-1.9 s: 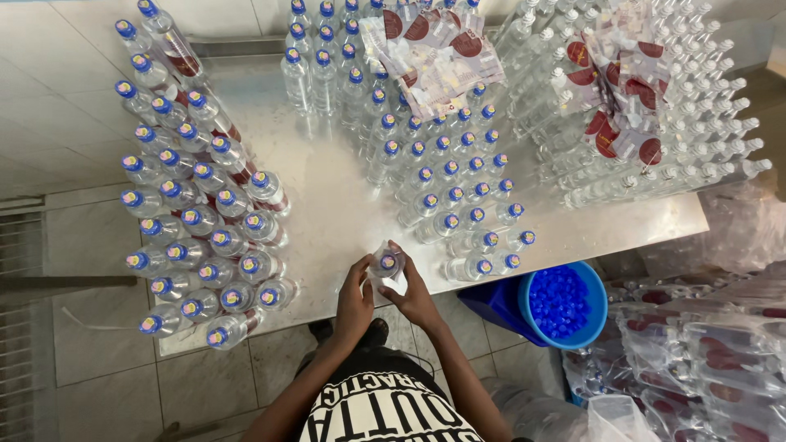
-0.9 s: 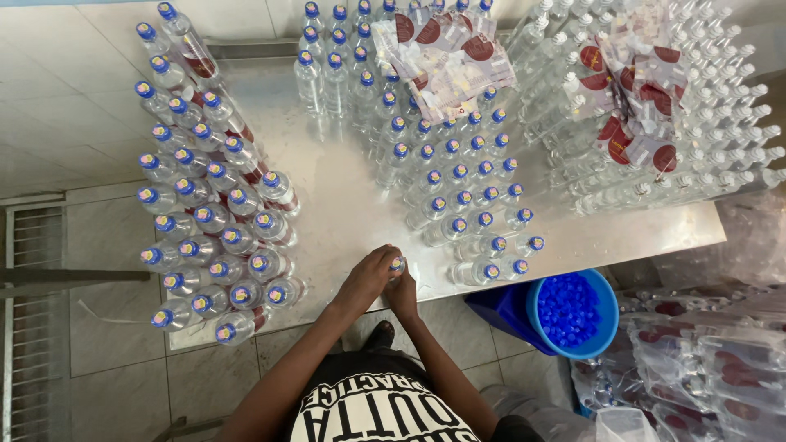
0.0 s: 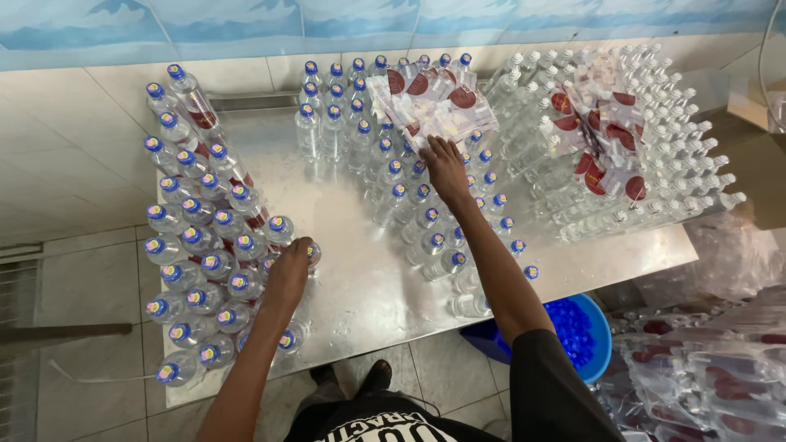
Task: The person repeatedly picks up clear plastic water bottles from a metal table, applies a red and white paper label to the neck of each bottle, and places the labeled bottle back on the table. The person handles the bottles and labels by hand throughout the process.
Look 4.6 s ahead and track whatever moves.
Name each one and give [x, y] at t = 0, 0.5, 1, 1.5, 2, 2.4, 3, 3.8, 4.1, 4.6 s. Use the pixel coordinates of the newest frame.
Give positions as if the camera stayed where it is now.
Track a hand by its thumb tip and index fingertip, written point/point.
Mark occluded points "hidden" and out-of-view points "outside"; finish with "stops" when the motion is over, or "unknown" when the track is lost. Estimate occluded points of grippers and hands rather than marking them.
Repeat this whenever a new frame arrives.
clear water bottle with blue cap: [469, 304] [469, 304] [469, 304] [474, 302] [397, 307] stops
red and white sleeve label: hidden [433, 153] [412, 262] [384, 298] [380, 300] [401, 300] [409, 317] [407, 307] [406, 311] [398, 312]
left hand: [310, 262]/[310, 246] [326, 257]/[318, 234] [407, 251]/[396, 237] [383, 283]/[374, 280] [388, 288]/[370, 288] [414, 299]/[391, 282] [389, 303]/[394, 302] [389, 324]/[392, 301] [384, 333]/[387, 304] [405, 313]/[402, 291]
right hand: [425, 161]/[419, 151] [436, 158]/[443, 154] [444, 261]/[446, 260] [458, 305]/[489, 300] [381, 323]/[406, 295] [402, 328]/[416, 292] [428, 324]/[420, 298] [420, 317]/[412, 289] [391, 328]/[411, 284] [377, 324]/[389, 302]

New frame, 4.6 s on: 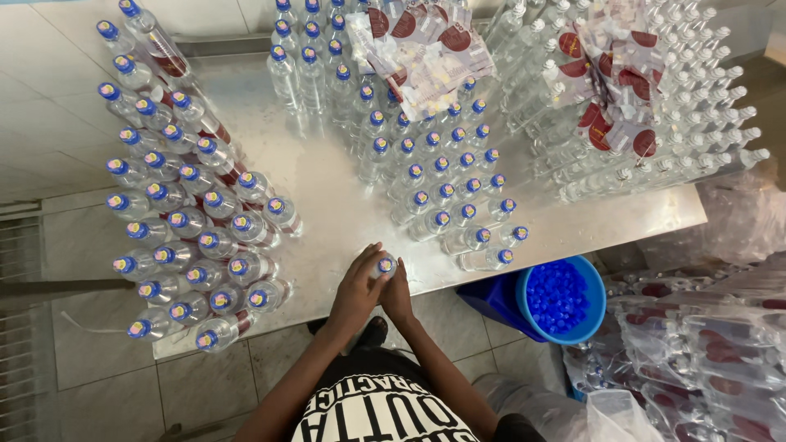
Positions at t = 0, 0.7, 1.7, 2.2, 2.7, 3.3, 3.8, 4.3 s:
clear water bottle with blue cap: [384, 266] [367, 267] [311, 255] [283, 249] stops
clear water bottle with blue cap: [427, 226] [427, 226] [427, 226] [427, 226] [421, 240] [393, 256] stops
red and white sleeve label: hidden hidden [422, 111] [400, 304] [350, 299] [363, 263] [400, 266] [404, 267]
left hand: [387, 274]/[385, 252] [369, 267]/[364, 246] [316, 248]/[304, 229] [393, 292]/[403, 269] [349, 285]/[352, 271] [373, 257]/[356, 257] [360, 246]/[376, 250] [377, 252]/[379, 244]
right hand: [364, 284]/[377, 262] [361, 292]/[383, 245] [455, 108]/[448, 104] [418, 256]/[410, 249] [419, 239]/[429, 231] [395, 257]/[403, 237] [411, 269]/[409, 253] [423, 282]/[410, 243]

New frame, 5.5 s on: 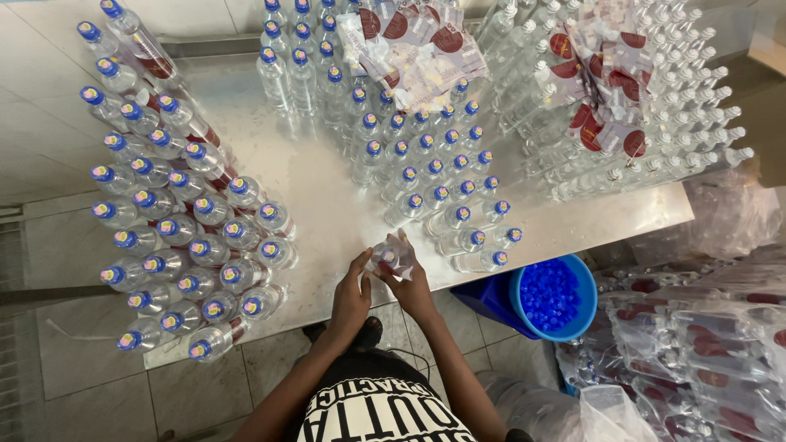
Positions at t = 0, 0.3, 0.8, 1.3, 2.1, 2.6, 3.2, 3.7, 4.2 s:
clear water bottle with blue cap: [389, 258] [387, 256] [386, 256] [386, 256] [314, 282] [288, 284] [279, 278] stops
red and white sleeve label: hidden hidden hidden hidden hidden hidden hidden [391, 66] [298, 212]
left hand: [365, 276]/[371, 248] [360, 272]/[363, 247] [396, 263]/[392, 240] [394, 267]/[391, 243] [330, 295]/[322, 273] [292, 297]/[296, 276] [283, 318]/[270, 303] [304, 274]/[303, 259] [284, 209]/[279, 185]
right hand: [375, 273]/[397, 233] [366, 271]/[398, 234] [368, 268]/[401, 242] [366, 272]/[398, 244] [378, 251]/[382, 230] [353, 104]/[344, 90] [381, 68]/[372, 39] [392, 47]/[392, 42] [276, 172]/[254, 175]

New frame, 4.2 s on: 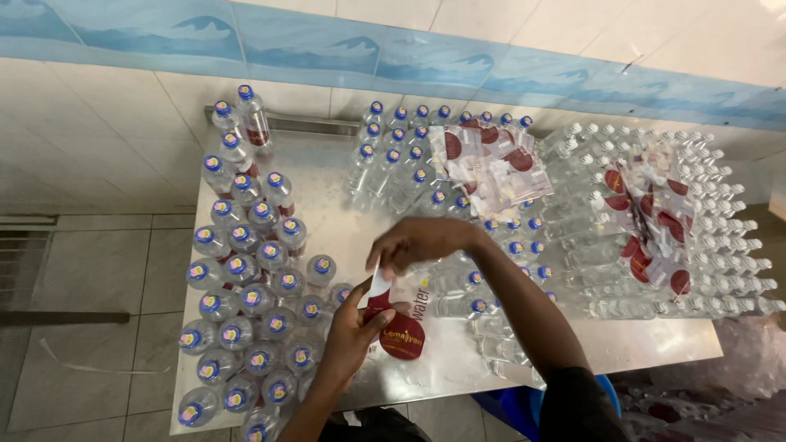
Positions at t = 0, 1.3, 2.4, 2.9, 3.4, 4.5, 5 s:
clear water bottle with blue cap: [360, 172] [402, 287] [409, 290] [413, 286] [408, 285] [400, 278] [297, 144]
red and white sleeve label: [400, 313] [373, 303] [421, 294] [417, 283] [409, 289] hidden [301, 157]
left hand: [392, 310]/[378, 278] [384, 297]/[367, 290] [390, 279]/[393, 275] [397, 305]/[396, 280] [395, 301]/[384, 272] [406, 281]/[402, 267] [302, 144]/[293, 133]
right hand: [390, 273]/[368, 271] [403, 297]/[407, 270] [439, 310]/[438, 280] [424, 295]/[420, 267] [389, 300]/[416, 265] [375, 291]/[394, 268] [408, 246]/[419, 213]

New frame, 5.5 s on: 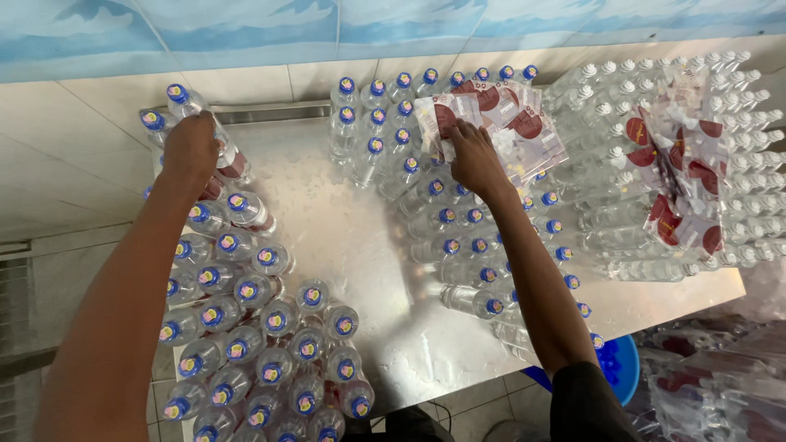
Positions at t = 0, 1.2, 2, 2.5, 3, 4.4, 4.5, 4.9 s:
clear water bottle with blue cap: [344, 138] [390, 272] [411, 283] [428, 293] [428, 293] [413, 293] [411, 291] [409, 286]
red and white sleeve label: [445, 123] [498, 288] [480, 326] [444, 285] [428, 291] [419, 289] [413, 288] [411, 290]
left hand: [216, 140]/[208, 129] [389, 264]/[393, 253] [482, 306]/[475, 268] [462, 295]/[444, 274] [410, 275]/[404, 268] [383, 272]/[388, 261] [385, 284]/[390, 260] [389, 292]/[393, 262]
right hand: [455, 163]/[445, 132] [520, 283]/[522, 262] [485, 298]/[475, 280] [440, 296]/[451, 269] [426, 302]/[432, 277] [426, 299]/[427, 261] [416, 309]/[422, 262] [387, 300]/[422, 258]

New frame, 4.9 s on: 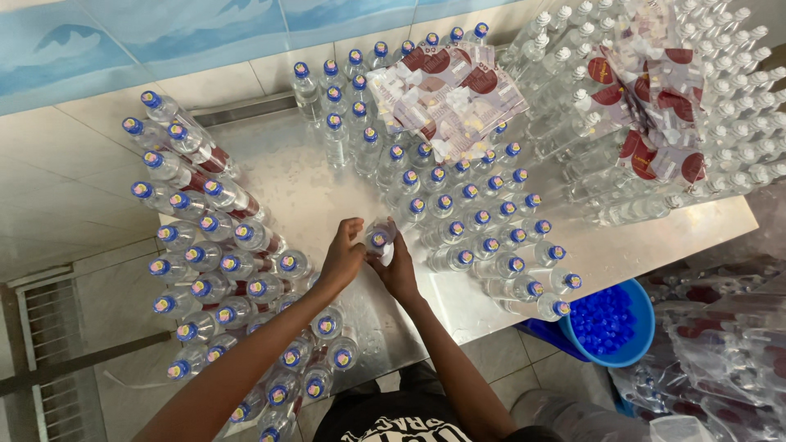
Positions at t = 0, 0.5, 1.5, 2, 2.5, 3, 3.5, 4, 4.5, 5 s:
clear water bottle with blue cap: [378, 242] [379, 246] [365, 234] [238, 163] [196, 178] stops
clear water bottle with blue cap: [336, 142] [336, 142] [336, 142] [336, 142] [336, 142] [336, 142] [334, 147] [365, 234] [373, 240] [377, 232]
red and white sleeve label: [381, 246] [376, 245] [366, 244] [246, 174] hidden hidden hidden hidden hidden hidden
red and white sleeve label: hidden hidden hidden hidden hidden [408, 95] [417, 100] [435, 192] [426, 260] [402, 242]
left hand: [360, 249]/[362, 222] [383, 249]/[384, 227] [362, 235]/[370, 222] [233, 155]/[228, 145] [198, 172]/[187, 177] [281, 140]/[278, 121] [335, 136]/[329, 127] [365, 231]/[362, 219] [372, 250]/[374, 225] [396, 229]/[386, 211]
right hand: [362, 259]/[391, 217] [361, 257]/[378, 236] [363, 271]/[385, 232] [398, 227]/[402, 201] [399, 193]/[392, 174] [400, 116]/[394, 110] [443, 97]/[445, 88] [455, 188]/[459, 179] [434, 229]/[430, 218] [412, 217]/[424, 193]

